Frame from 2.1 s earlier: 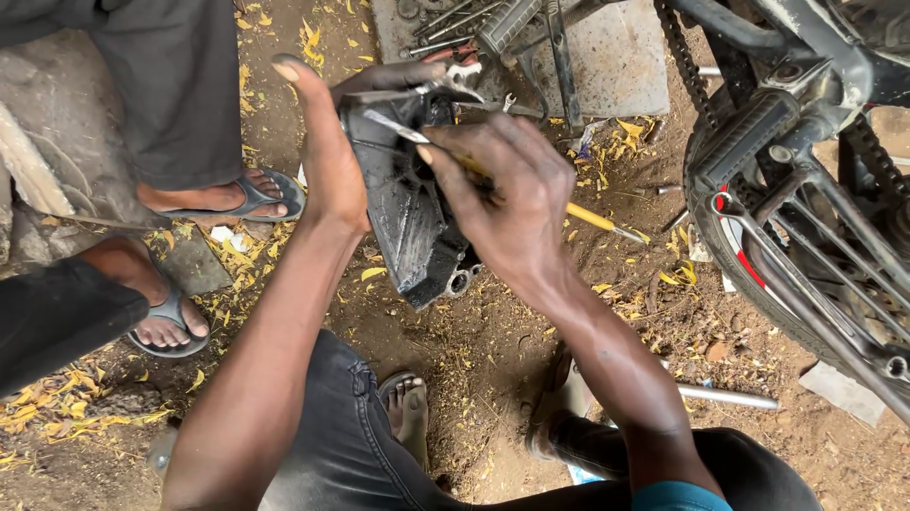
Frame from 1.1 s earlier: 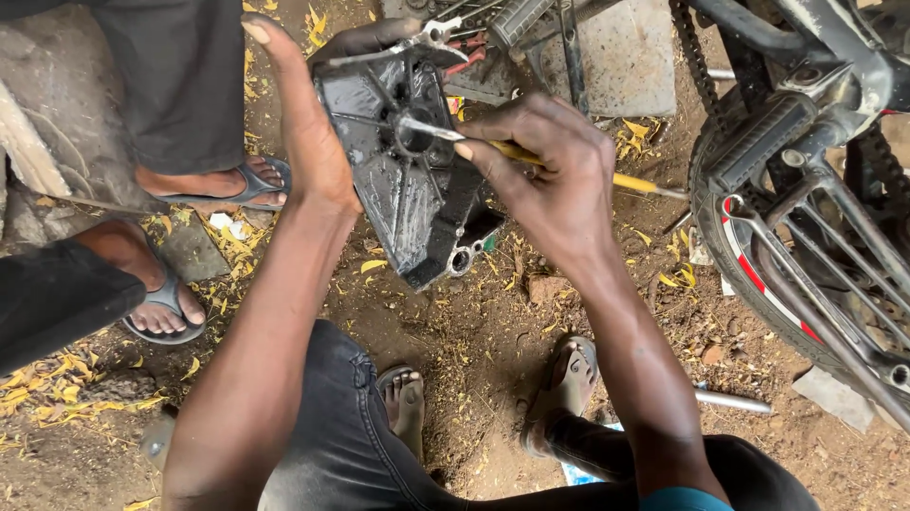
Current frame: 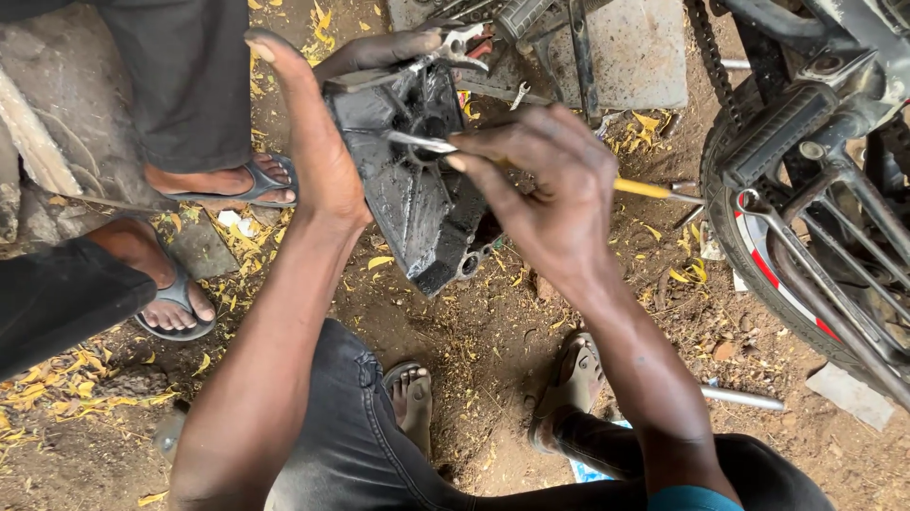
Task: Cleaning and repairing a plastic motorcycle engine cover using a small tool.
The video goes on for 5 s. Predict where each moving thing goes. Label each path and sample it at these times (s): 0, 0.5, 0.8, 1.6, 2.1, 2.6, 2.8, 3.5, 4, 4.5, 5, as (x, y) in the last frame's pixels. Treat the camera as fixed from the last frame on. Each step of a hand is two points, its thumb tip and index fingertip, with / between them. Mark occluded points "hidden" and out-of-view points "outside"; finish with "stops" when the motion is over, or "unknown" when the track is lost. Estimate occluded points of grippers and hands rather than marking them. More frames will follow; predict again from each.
black plastic engine cover: (408, 168) (409, 164) (407, 163) (394, 153) (398, 149) (407, 146) (409, 145) (405, 144) (401, 150) (401, 155) (398, 146)
yellow-handled thin tool: (543, 168) (538, 175) (551, 166) (556, 165) (553, 166) (560, 178) (545, 181) (520, 177) (523, 176) (497, 179) (539, 176)
left hand: (248, 50)/(412, 49) (256, 49)/(417, 51) (253, 51)/(413, 52) (272, 64)/(390, 49) (305, 91)/(414, 56) (330, 96)/(419, 56) (321, 96)/(417, 60) (275, 69)/(402, 63) (253, 70)/(393, 66) (259, 74)/(409, 74) (228, 62)/(380, 42)
right hand: (466, 154)/(467, 139) (448, 169)/(451, 156) (458, 161)/(460, 150) (468, 157)/(469, 152) (455, 164)/(457, 156) (452, 175)/(454, 173) (445, 180)/(446, 174) (446, 169)/(444, 157) (449, 166)/(447, 153) (425, 171)/(429, 151) (468, 157)/(474, 147)

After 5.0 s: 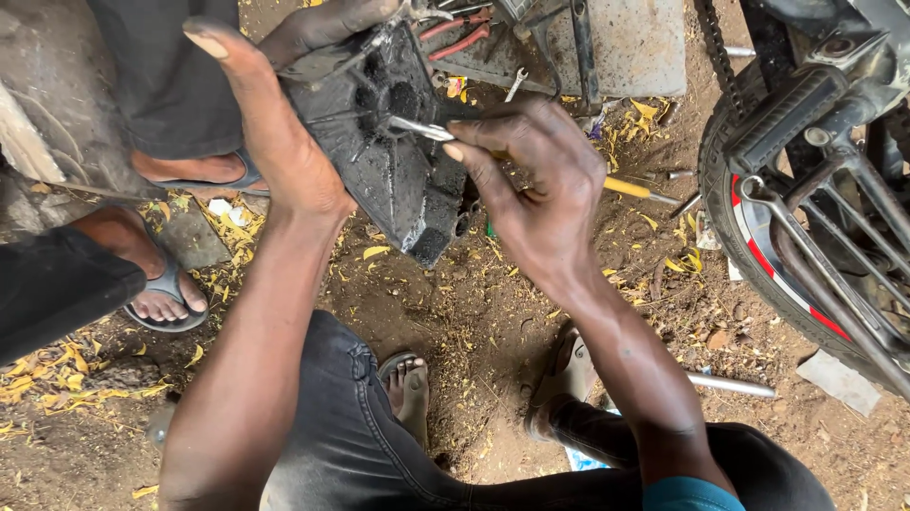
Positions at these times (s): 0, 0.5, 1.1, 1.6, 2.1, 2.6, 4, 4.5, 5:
black plastic engine cover: (381, 135) (398, 144) (394, 146) (382, 143) (378, 140) (355, 136) (385, 145) (378, 145) (383, 151)
yellow-handled thin tool: (532, 162) (523, 169) (530, 169) (516, 183) (506, 202) (536, 168) (512, 168) (548, 153) (549, 143)
left hand: (190, 48)/(357, 22) (239, 54)/(400, 42) (217, 60)/(361, 24) (207, 61)/(348, 35) (204, 60)/(354, 39) (188, 59)/(195, 1) (258, 60)/(261, 8) (227, 46)/outside (255, 51)/(296, 12)
right hand: (457, 144)/(464, 133) (447, 154)/(449, 143) (439, 166)/(441, 157) (432, 178)/(434, 166) (425, 187)/(429, 172) (441, 169)/(447, 157) (431, 172)/(431, 160) (453, 161)/(455, 152) (446, 164)/(448, 150)

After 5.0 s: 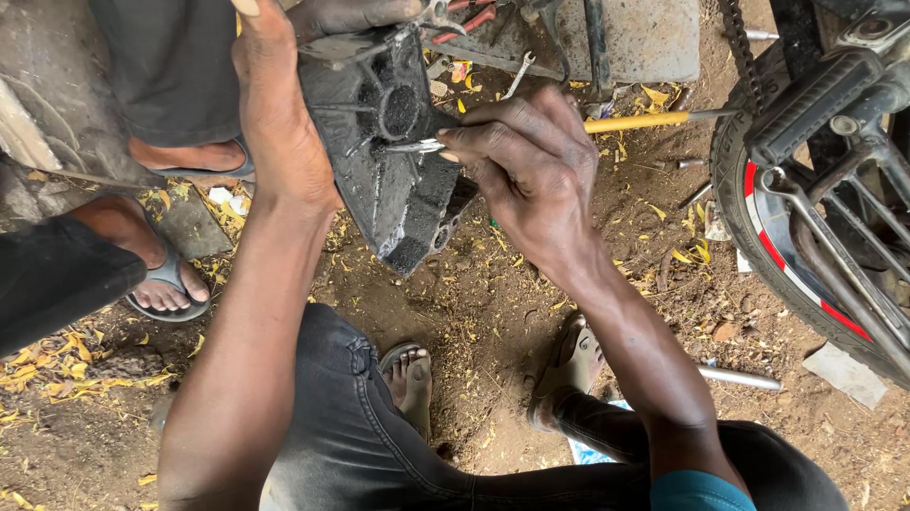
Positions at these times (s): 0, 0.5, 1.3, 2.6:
black plastic engine cover: (381, 138) (386, 140) (384, 139) (375, 116)
yellow-handled thin tool: (555, 129) (551, 141) (569, 132) (536, 146)
left hand: (245, 29)/outside (271, 22)/(325, 13) (293, 43)/(328, 70) outside/(285, 4)
right hand: (447, 151)/(449, 136) (448, 158)/(439, 158) (450, 152)/(445, 159) (453, 170)/(437, 179)

